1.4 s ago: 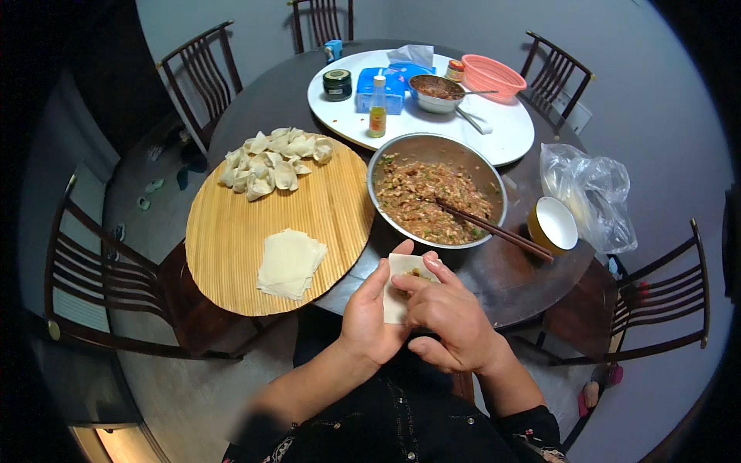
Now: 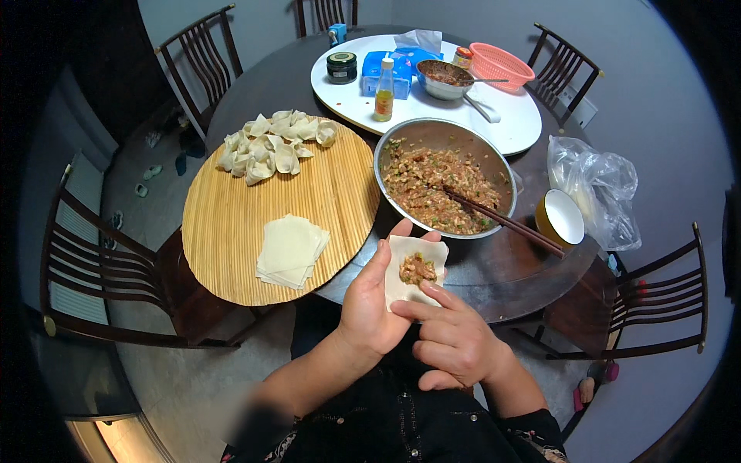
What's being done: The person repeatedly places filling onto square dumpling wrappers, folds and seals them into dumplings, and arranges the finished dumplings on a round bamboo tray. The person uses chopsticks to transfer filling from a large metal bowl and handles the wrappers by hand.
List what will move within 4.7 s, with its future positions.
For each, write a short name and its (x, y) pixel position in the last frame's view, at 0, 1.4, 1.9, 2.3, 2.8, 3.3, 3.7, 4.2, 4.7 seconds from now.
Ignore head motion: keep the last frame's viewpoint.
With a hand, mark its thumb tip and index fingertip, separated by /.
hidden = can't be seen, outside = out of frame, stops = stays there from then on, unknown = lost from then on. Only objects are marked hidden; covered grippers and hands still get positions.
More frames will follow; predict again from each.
left hand: (381, 241)/(410, 220) (373, 250)/(405, 230) (371, 246)/(404, 225) (386, 247)/(420, 227) (376, 248)/(412, 223) (393, 269)/(404, 224) (420, 281)/(406, 234) (419, 279)/(406, 237) (423, 296)/(404, 237)
right hand: (412, 385)/(434, 353) (597, 233)/(582, 252) (628, 269)/(596, 275) (448, 386)/(461, 358) (424, 320)/(428, 310) (446, 278)/(452, 275) (444, 271)/(452, 271) (442, 269)/(454, 259) (435, 276)/(439, 273)

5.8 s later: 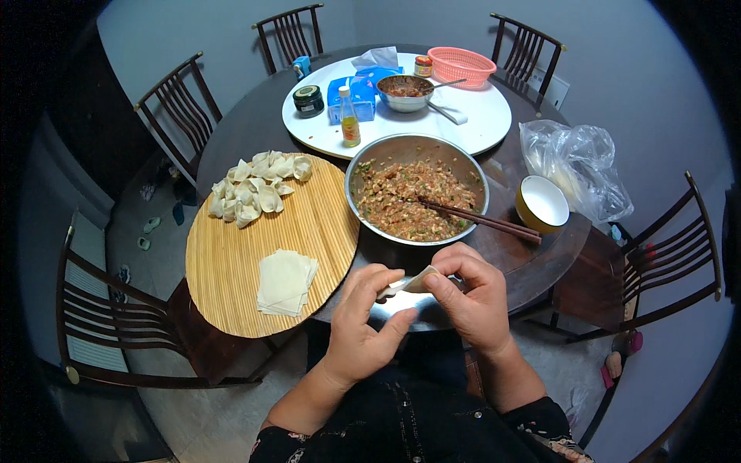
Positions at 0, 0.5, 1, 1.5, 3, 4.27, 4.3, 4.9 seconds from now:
square dumpling wrapper with filling: (412, 284) (405, 290) (406, 293) (417, 298) (403, 305) (416, 311) (409, 307) (402, 298)
left hand: (410, 303)/(401, 285) (408, 293)/(405, 284) (413, 295)/(407, 289) (406, 293)/(405, 287) (412, 296)/(414, 292) (407, 282)/(421, 278) (402, 279)/(416, 276) (380, 273)/(388, 267)
right hand: (426, 279)/(430, 279) (419, 290)/(423, 289) (420, 298)/(428, 293) (431, 301)/(437, 295) (425, 292)/(427, 292) (471, 301)/(454, 280) (472, 296)/(456, 279) (421, 306)/(420, 313)

